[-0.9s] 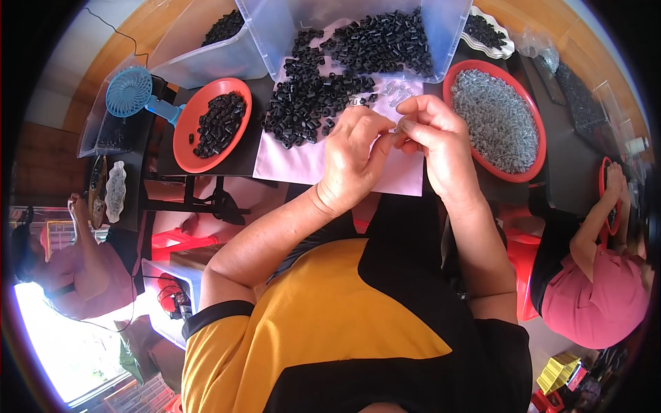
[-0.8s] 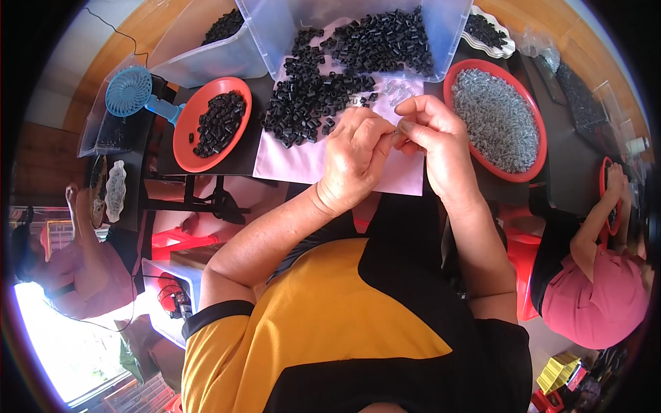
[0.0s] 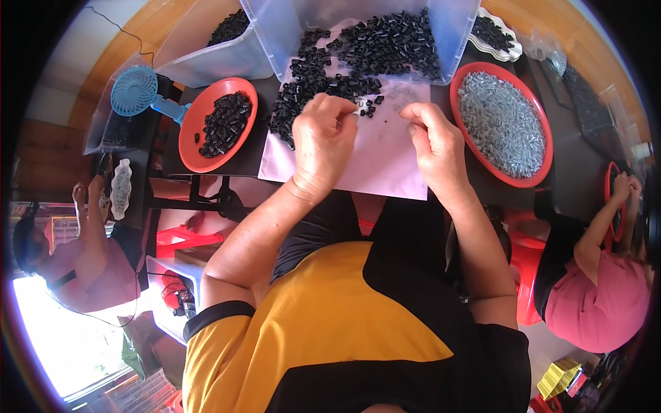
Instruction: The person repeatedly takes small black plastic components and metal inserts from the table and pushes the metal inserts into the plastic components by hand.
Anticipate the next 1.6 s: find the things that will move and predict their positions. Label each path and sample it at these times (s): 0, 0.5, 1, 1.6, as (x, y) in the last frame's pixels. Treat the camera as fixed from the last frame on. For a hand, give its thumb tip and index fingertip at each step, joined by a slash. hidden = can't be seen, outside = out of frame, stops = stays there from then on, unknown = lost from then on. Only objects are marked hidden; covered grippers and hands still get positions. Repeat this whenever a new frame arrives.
left hand: (351, 118)/(353, 112) (351, 119)/(350, 112) (333, 146)/(340, 134) (354, 150)/(351, 142)
right hand: (411, 128)/(406, 116) (393, 131)/(383, 120) (382, 135)/(372, 127) (388, 134)/(385, 122)

